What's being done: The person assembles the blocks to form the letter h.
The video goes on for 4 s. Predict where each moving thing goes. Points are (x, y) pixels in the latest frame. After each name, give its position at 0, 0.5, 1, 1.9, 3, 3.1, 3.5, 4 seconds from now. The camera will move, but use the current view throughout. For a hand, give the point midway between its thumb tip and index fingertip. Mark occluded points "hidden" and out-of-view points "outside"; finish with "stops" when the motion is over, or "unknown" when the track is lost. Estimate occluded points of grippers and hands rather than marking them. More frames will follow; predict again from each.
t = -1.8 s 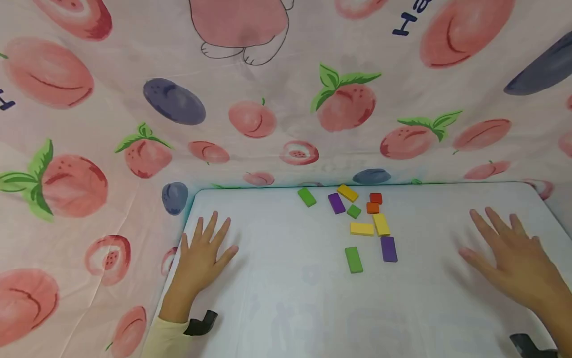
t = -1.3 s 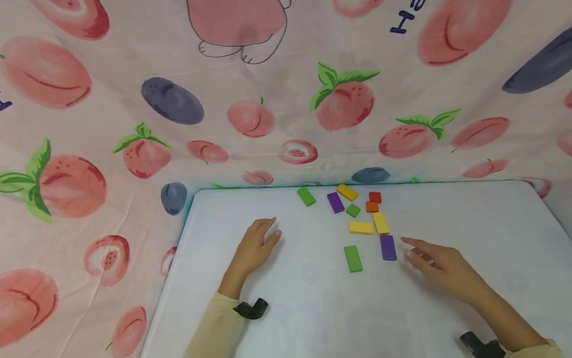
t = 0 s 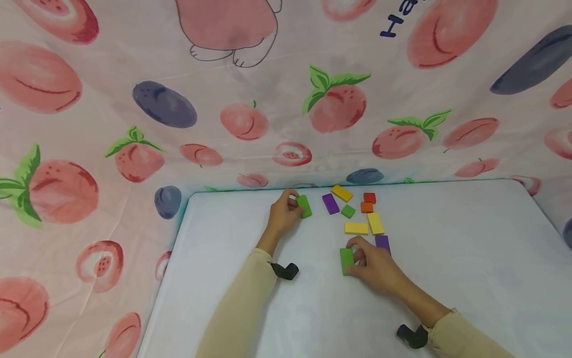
green rectangular block: (304, 206) (311, 265) stops
green rectangular block: (347, 262) (333, 237) (317, 235) (315, 238) stops
left hand: (303, 203) (311, 256) stops
right hand: (348, 258) (335, 232) (320, 230) (318, 235) stops

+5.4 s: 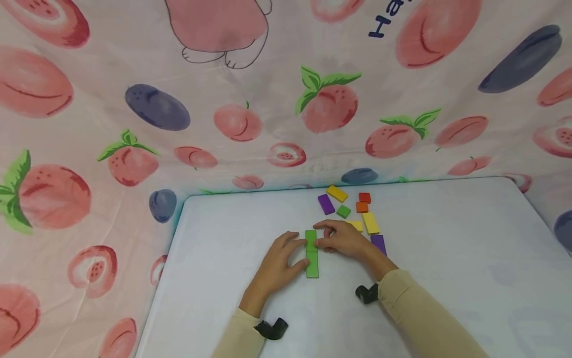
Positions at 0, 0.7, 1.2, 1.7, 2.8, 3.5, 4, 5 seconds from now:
light yellow rectangular block: (357, 226) (357, 226) (357, 226) (350, 227) (350, 229) (341, 217) (322, 219) (312, 223)
right hand: (314, 235) (337, 225) (356, 220) (353, 224) (353, 227) (345, 220) (325, 216) (313, 219)

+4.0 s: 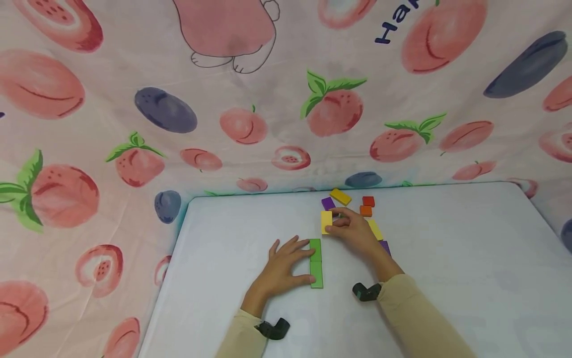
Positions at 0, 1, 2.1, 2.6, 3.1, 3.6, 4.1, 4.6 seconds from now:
light yellow rectangular block: (326, 222) (315, 225) stops
right hand: (328, 219) (317, 221) (318, 225) (317, 226) (318, 226) (318, 226) (321, 220) (360, 211)

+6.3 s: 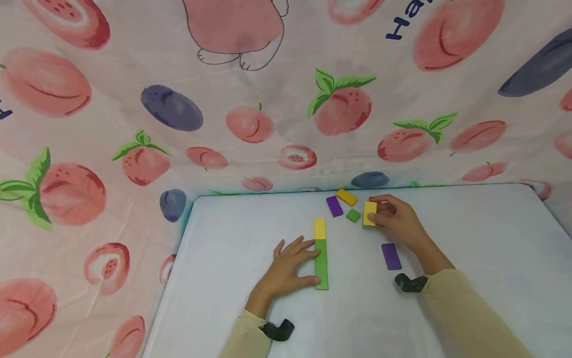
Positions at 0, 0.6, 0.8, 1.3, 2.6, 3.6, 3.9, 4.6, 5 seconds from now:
light yellow rectangular block: (369, 214) (323, 205) (320, 207) stops
right hand: (369, 207) (326, 200) (321, 203) (325, 203) stops

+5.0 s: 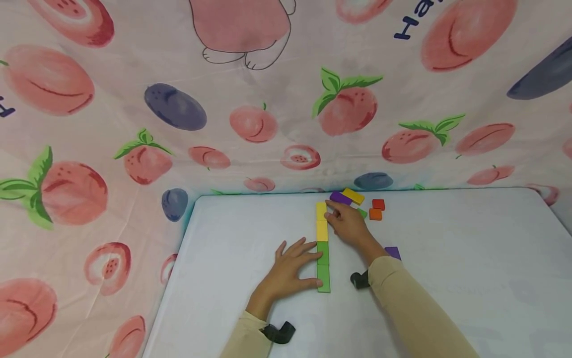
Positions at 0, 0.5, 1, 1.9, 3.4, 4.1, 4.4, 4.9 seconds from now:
purple rectangular block: (393, 253) (393, 253) (393, 253) (395, 261) (373, 282) stops
right hand: (326, 208) (334, 202) (378, 233) (391, 258) (369, 276) (370, 280) (372, 280) (375, 280)

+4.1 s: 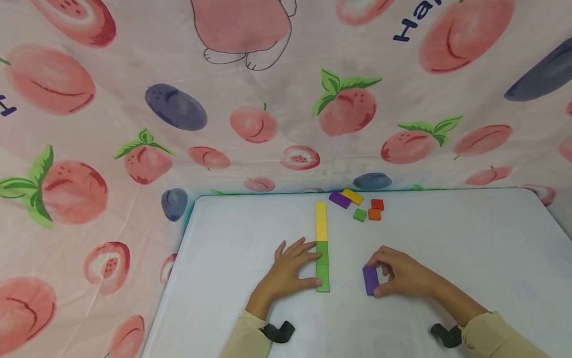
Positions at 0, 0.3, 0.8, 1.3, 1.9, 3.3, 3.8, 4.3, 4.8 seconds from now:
right hand: (369, 279) (371, 280) (374, 280) (373, 279) (376, 274) (374, 221) (362, 197) (360, 199) (365, 199)

